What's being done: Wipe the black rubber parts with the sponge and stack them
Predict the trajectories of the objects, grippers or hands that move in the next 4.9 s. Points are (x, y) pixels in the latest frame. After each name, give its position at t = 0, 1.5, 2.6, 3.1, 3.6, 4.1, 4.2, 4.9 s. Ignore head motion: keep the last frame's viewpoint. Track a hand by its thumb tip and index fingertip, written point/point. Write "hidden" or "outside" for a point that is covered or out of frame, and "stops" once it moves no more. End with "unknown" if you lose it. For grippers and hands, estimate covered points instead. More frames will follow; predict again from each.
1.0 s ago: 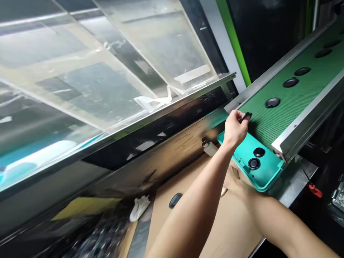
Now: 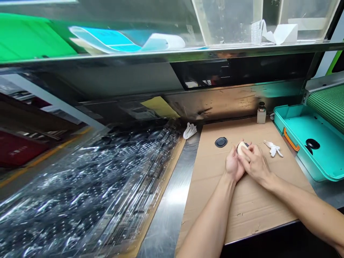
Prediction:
black rubber disc: (246, 145) (242, 152) (243, 149) (244, 149) (232, 149) (247, 157) (248, 158) (252, 161)
cream half-round sponge: (242, 149) (246, 149) (242, 153) (242, 155) (256, 156) hidden hidden hidden
small white cloth: (274, 149) (274, 149) (274, 149) (274, 149) (268, 143) (255, 151) stops
left hand: (237, 144)/(244, 140) (239, 146)/(246, 142) (237, 147)/(245, 142) (238, 147)/(246, 142) (226, 145)/(232, 140) (239, 144)/(254, 154) (240, 144)/(254, 156) (246, 145)/(257, 164)
right hand: (241, 154)/(241, 147) (247, 152)/(245, 147) (244, 153)/(247, 146) (244, 151)/(248, 145) (264, 142)/(264, 141) (250, 150)/(248, 150) (250, 151)/(248, 151) (253, 152)/(251, 155)

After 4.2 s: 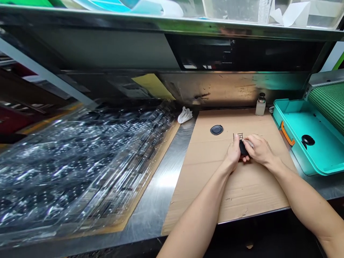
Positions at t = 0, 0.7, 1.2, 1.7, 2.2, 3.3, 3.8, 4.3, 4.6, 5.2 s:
black rubber disc: (243, 148) (247, 151) (246, 149) (243, 147) (244, 146) (243, 148) (230, 143) (236, 139) (237, 140) (239, 140)
cream half-round sponge: hidden hidden hidden hidden hidden hidden (247, 146) (238, 141) (244, 138) (244, 142)
small white cloth: (249, 143) (251, 144) (253, 145) (255, 141) (251, 143) (247, 142) (276, 150) stops
left hand: (237, 133)/(250, 148) (242, 135)/(251, 155) (238, 135)/(250, 150) (234, 133)/(248, 146) (235, 135)/(248, 148) (236, 135)/(250, 146) (225, 137)/(239, 136) (233, 136)/(244, 135) (232, 134)/(240, 135) (248, 143)/(230, 125)
right hand: (246, 142)/(244, 141) (249, 143)/(246, 146) (247, 141)/(244, 143) (247, 139)/(246, 139) (245, 144)/(243, 146) (248, 141)/(246, 144) (248, 148)/(247, 143) (239, 149)/(236, 142) (243, 148)/(241, 142) (245, 149)/(243, 147)

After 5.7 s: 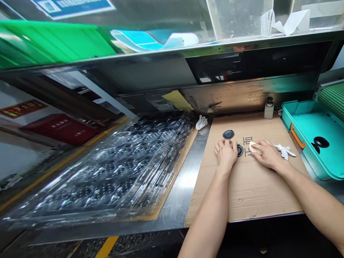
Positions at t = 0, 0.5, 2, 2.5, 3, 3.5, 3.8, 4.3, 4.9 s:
black rubber disc: (239, 150) (230, 157) (224, 161) stops
black rubber disc: hidden hidden (276, 127) (242, 142) (245, 145) (249, 147) (247, 148) (249, 147) (251, 147)
cream half-round sponge: (253, 147) (253, 147) hidden (257, 135) (249, 142) (255, 142) (252, 144) (249, 148) (258, 149)
left hand: (236, 141)/(234, 143) (234, 160)/(235, 151) (283, 128)/(276, 122) (245, 137)/(245, 136) (245, 139)/(252, 139) (245, 138)/(253, 138) (246, 137)/(253, 138) (246, 138)/(252, 139) (247, 139)/(254, 141)
right hand: (252, 153)/(250, 147) (251, 153)/(250, 148) (251, 154)/(252, 149) (257, 141)/(256, 134) (250, 146)/(248, 141) (254, 146)/(255, 135) (250, 148)/(249, 140) (250, 149)/(249, 143) (257, 148)/(255, 146)

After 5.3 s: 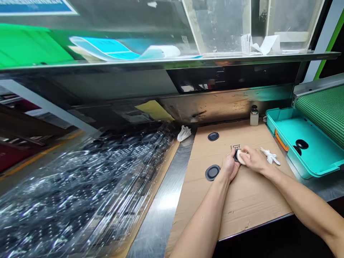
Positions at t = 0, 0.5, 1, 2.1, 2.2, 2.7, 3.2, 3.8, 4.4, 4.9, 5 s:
black rubber disc: (237, 156) (227, 149) (235, 150) (243, 160) (244, 162) (244, 161) (245, 162) (235, 155) (241, 159) stops
cream half-round sponge: (241, 156) (246, 153) (246, 149) stops
small white cloth: (270, 156) (270, 156) (257, 141) hidden hidden (249, 154) (247, 152) (244, 149) (243, 150) hidden hidden
left hand: (235, 147)/(242, 147) (220, 142)/(227, 142) (230, 145)/(237, 142) (241, 145)/(249, 164) (242, 145)/(249, 165) (241, 145)/(249, 164) (242, 146)/(250, 162) (229, 148)/(243, 152) (236, 146)/(250, 156) (236, 146)/(249, 156) (238, 146)/(249, 158)
right hand: (243, 151)/(243, 150) (247, 147)/(247, 148) (257, 142)/(255, 141) (247, 154)/(247, 160) (249, 155)/(250, 161) (249, 154)/(250, 161) (250, 156)/(252, 162) (244, 150)/(244, 154) (243, 152)/(242, 156) (246, 153)/(246, 159) (247, 154)/(247, 159)

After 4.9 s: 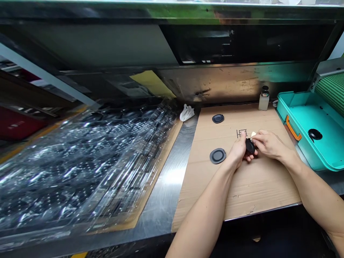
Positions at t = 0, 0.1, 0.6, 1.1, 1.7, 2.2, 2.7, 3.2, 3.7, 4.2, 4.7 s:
black rubber disc: (250, 146) (251, 148) (252, 151) (251, 150) (242, 142) (249, 146) (249, 145) (248, 141) (247, 142) (244, 141) (247, 142)
small white cloth: hidden hidden hidden hidden hidden (256, 140) (260, 136) (261, 138) (264, 133) (263, 136) (257, 141)
left hand: (244, 131)/(256, 144) (245, 131)/(257, 146) (251, 132)/(257, 152) (249, 131)/(256, 152) (235, 133)/(251, 141) (243, 130)/(255, 145) (251, 132)/(253, 139) (259, 144)/(253, 136) (239, 128)/(256, 138) (236, 128)/(252, 138) (240, 129)/(251, 142)
right hand: (254, 141)/(254, 146) (255, 141)/(255, 147) (255, 142)/(255, 148) (254, 142)/(254, 146) (257, 132)/(253, 134) (251, 140)/(250, 141) (256, 136)/(256, 137) (255, 136)/(254, 137) (257, 130)/(256, 132) (259, 135)/(256, 137) (251, 139)/(248, 139)

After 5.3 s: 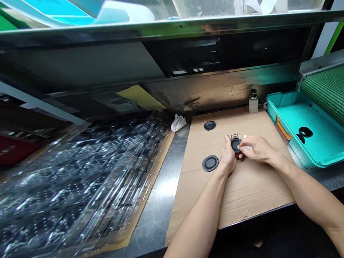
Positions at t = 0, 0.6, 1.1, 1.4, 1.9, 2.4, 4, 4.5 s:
black rubber disc: (236, 145) (234, 139) (235, 141) (234, 141) (235, 141) (235, 141) (209, 122) hidden
cream half-round sponge: (245, 137) (245, 138) (244, 139) (244, 138) (245, 138) (246, 139) (247, 139) (255, 138)
small white cloth: (246, 148) (277, 143) stops
left hand: (226, 132)/(239, 144) (245, 140)/(231, 128) (248, 144)/(225, 125) (248, 144)/(225, 125) (247, 143)/(224, 125) (247, 143)/(224, 125) (215, 125)/(214, 115) (277, 96)/(274, 89)
right hand: (241, 149)/(238, 150) (245, 145)/(245, 138) (247, 144)/(245, 139) (247, 145)/(245, 138) (247, 144)/(245, 138) (247, 144)/(245, 138) (246, 145)/(244, 139) (238, 149)/(241, 146)

